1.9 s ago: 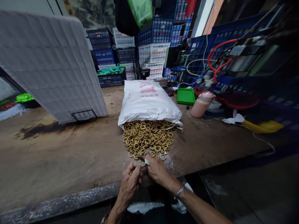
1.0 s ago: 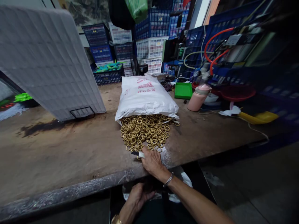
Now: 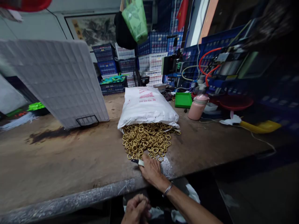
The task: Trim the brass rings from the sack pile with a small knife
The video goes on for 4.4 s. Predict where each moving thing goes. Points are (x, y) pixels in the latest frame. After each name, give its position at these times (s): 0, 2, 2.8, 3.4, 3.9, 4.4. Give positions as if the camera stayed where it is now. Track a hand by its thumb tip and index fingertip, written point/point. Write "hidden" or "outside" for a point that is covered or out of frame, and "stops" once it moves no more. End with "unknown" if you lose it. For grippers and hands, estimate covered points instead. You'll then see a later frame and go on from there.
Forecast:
small knife with white-wrapped handle: (139, 162) (150, 172) (146, 180) (143, 183) (146, 161) (144, 158)
brass ring: hidden hidden (139, 180) (135, 182) (142, 185) (132, 187)
right hand: (143, 164)/(143, 160) (145, 173)/(144, 176) (147, 182)/(145, 184) (150, 186)/(143, 182) (153, 167)/(148, 160) (149, 161)/(144, 158)

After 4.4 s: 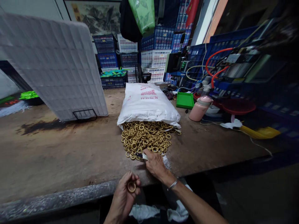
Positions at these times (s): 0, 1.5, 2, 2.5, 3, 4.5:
small knife with white-wrapped handle: (143, 156) (141, 173) (141, 158) (142, 157) (144, 163) (140, 165)
second handful of brass rings: hidden hidden (130, 191) (128, 185) hidden hidden
brass ring: hidden (135, 171) (133, 177) (130, 181) hidden hidden
left hand: (133, 172)/(134, 177) (137, 170)/(137, 176) (132, 174)/(134, 181) (130, 168)/(131, 172) (137, 165)/(137, 171) (130, 176)/(134, 181)
right hand: (148, 160)/(143, 156) (148, 180)/(141, 174) (146, 163)/(142, 155) (146, 161)/(142, 157) (139, 162)/(140, 169) (131, 169)/(134, 169)

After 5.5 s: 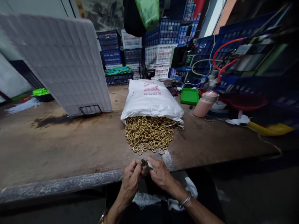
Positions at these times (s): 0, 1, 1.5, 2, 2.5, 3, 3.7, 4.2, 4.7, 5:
small knife with white-wrapped handle: (148, 164) (140, 154) (140, 153) (146, 155) (145, 154) (142, 164) (140, 160) (136, 146) (143, 150) (147, 154)
second handful of brass rings: hidden (132, 183) (129, 173) hidden hidden hidden hidden (127, 174) (128, 171) hidden
brass ring: (141, 163) (136, 167) (131, 169) hidden hidden hidden hidden hidden hidden hidden
brass ring: hidden hidden hidden (138, 159) (139, 162) (136, 161) (136, 164) (130, 165) hidden hidden
left hand: (143, 162)/(142, 171) (135, 166)/(136, 172) (131, 160)/(132, 162) (138, 158)/(138, 163) (139, 160)/(139, 168) (138, 160)/(137, 165) (136, 164)/(136, 172) (128, 161)/(131, 161) (132, 157)/(132, 158) (140, 154)/(140, 158)
right hand: (151, 168)/(146, 167) (146, 158)/(142, 151) (144, 156)/(142, 151) (141, 156)/(141, 158) (141, 155)/(141, 160) (147, 168)/(142, 165) (147, 164)/(143, 161) (140, 150)/(139, 145) (142, 151)/(142, 151) (143, 154)/(144, 156)

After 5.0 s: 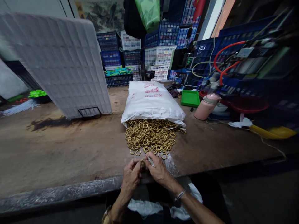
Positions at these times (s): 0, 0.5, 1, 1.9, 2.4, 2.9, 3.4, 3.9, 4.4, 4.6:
small knife with white-wrapped handle: (149, 159) (149, 159) (151, 158) (144, 159) (151, 157) (138, 161) (144, 166) (146, 162) (150, 161) (146, 167)
second handful of brass rings: hidden hidden hidden hidden (121, 183) (121, 186) (131, 184) (133, 182) (136, 181) (136, 180)
brass ring: (142, 164) (142, 162) (142, 162) (137, 165) (124, 171) hidden hidden hidden hidden hidden
left hand: (142, 160)/(142, 164) (143, 161)/(143, 169) (141, 161)/(141, 167) (140, 166)/(141, 173) (124, 166)/(125, 170) (124, 169)/(125, 170) (134, 166)/(134, 170) (140, 166)/(140, 173) (139, 164)/(139, 169) (138, 163)/(138, 169)
right hand: (145, 159)/(146, 162) (144, 158)/(145, 162) (147, 159)/(147, 164) (148, 164)/(146, 164) (147, 157)/(147, 161) (141, 164)/(139, 160) (143, 169)/(142, 166) (141, 162)/(144, 169) (145, 161)/(144, 166) (147, 170)/(144, 170)

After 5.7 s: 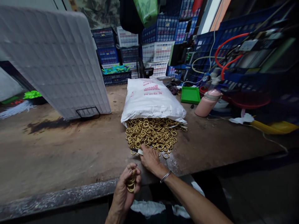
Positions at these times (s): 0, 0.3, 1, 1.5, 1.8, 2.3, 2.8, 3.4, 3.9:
small knife with white-wrapped handle: (139, 151) (140, 152) (147, 160) (147, 162) (148, 160) (144, 170) (136, 159) (133, 157) (150, 161)
second handful of brass rings: (131, 184) (130, 182) (133, 184) (136, 185) (137, 185) (133, 190) (128, 195) (121, 188) hidden
brass ring: hidden hidden (141, 162) (141, 168) (140, 168) (138, 169) (131, 174) (122, 180) hidden
left hand: (132, 169)/(134, 167) (131, 166)/(132, 170) (136, 164)/(136, 162) (141, 166)/(141, 173) (139, 168)/(140, 173) (138, 168)/(137, 173) (130, 175)/(131, 181) (122, 170)/(124, 173) (135, 168)/(137, 170)
right hand: (142, 155)/(142, 150) (145, 155)/(143, 151) (143, 161)/(144, 161) (142, 164)/(144, 167) (142, 162)/(143, 167) (151, 177)/(144, 172) (142, 164)/(139, 159) (140, 159)/(137, 155) (140, 166)/(143, 171)

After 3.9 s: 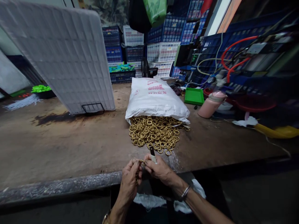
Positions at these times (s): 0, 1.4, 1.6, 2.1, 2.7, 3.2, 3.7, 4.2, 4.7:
small knife with white-wrapped handle: (153, 156) (147, 160) (149, 149) (150, 147) (153, 151) (150, 156) (151, 153) (145, 162) (145, 162)
second handful of brass rings: hidden hidden (137, 180) (134, 179) (135, 168) (135, 165) hidden hidden hidden
brass ring: hidden hidden hidden hidden (145, 161) (143, 160) (144, 161) (142, 159) (138, 162)
left hand: (140, 161)/(140, 164) (143, 166)/(143, 173) (138, 164)/(141, 171) (138, 164)/(138, 166) (143, 162)/(145, 158) (144, 160)/(144, 164) (144, 160)/(145, 165) (143, 160)/(142, 166) (144, 161)/(142, 167)
right hand: (144, 160)/(146, 165) (154, 166)/(150, 161) (154, 154)/(152, 148) (152, 150)/(151, 148) (146, 157)/(146, 158) (146, 155)/(145, 157) (146, 154)/(147, 161) (152, 168)/(145, 163) (152, 166)/(147, 162)

